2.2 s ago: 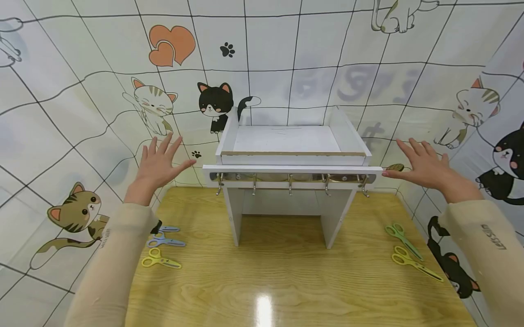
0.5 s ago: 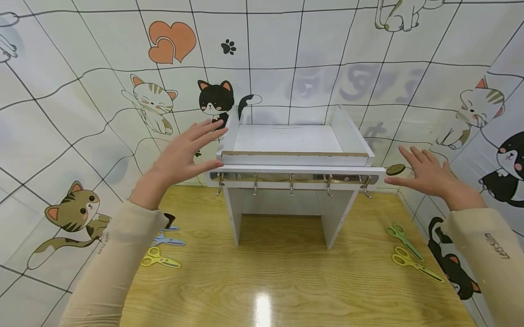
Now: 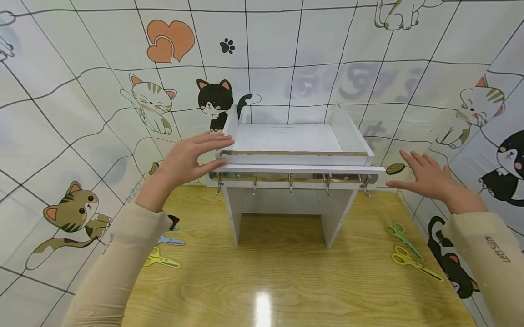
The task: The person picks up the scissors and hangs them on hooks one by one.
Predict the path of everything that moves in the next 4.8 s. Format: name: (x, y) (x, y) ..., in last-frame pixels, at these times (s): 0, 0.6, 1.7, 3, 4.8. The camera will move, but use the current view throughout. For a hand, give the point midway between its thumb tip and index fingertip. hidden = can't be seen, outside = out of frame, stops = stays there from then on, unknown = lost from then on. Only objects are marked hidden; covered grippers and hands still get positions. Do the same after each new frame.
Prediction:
right hand: (399, 166) (400, 174) (407, 224) (417, 261) unknown

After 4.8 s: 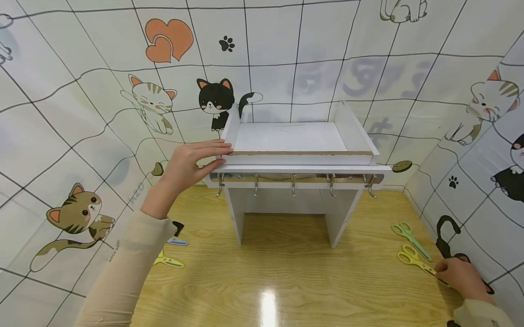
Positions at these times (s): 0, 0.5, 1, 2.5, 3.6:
yellow scissors: hidden hidden (420, 247) (406, 209) (369, 209)

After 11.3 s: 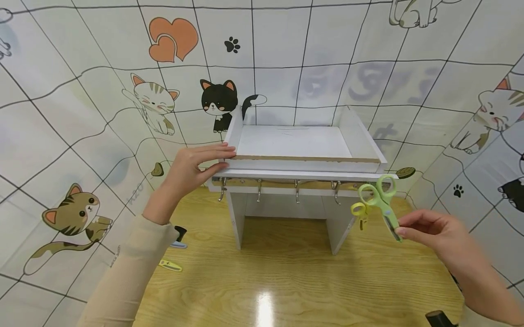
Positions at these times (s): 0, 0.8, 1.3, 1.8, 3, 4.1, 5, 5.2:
green scissors: (384, 205) (340, 222) (331, 214) stops
left hand: (234, 160) (234, 160) (234, 160) (235, 160) (235, 160) (141, 190) (151, 271) (156, 265)
right hand: (400, 228) (359, 241) (356, 237) (368, 229) (381, 173) stops

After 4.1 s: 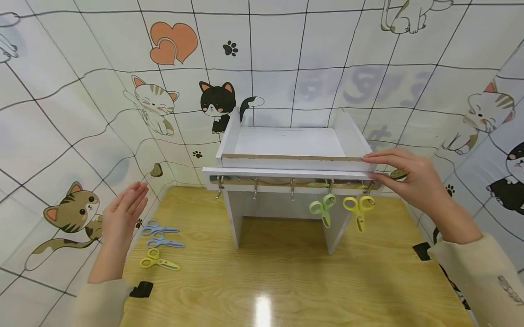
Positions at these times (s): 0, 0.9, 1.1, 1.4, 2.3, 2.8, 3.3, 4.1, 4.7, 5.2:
yellow scissors: (159, 262) (159, 262) (159, 262) (159, 262) (161, 257) (161, 259) (163, 260) (175, 216) (185, 188) (216, 194)
left hand: (141, 188) (149, 269) (155, 263) (159, 260) (167, 261) (166, 262) (166, 263) (179, 219) (188, 193) (220, 199)

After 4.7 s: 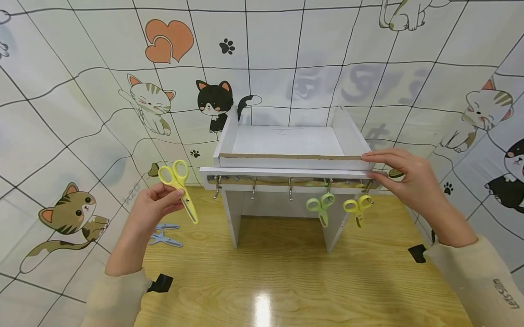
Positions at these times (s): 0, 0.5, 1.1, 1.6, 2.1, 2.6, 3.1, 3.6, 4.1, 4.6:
yellow scissors: (181, 189) (213, 195) (258, 213) (280, 219) (280, 217) (283, 218) (287, 208) stops
left hand: (185, 193) (218, 200) (261, 219) (284, 224) (284, 221) (287, 222) (262, 229) (197, 231) (157, 243) (172, 239)

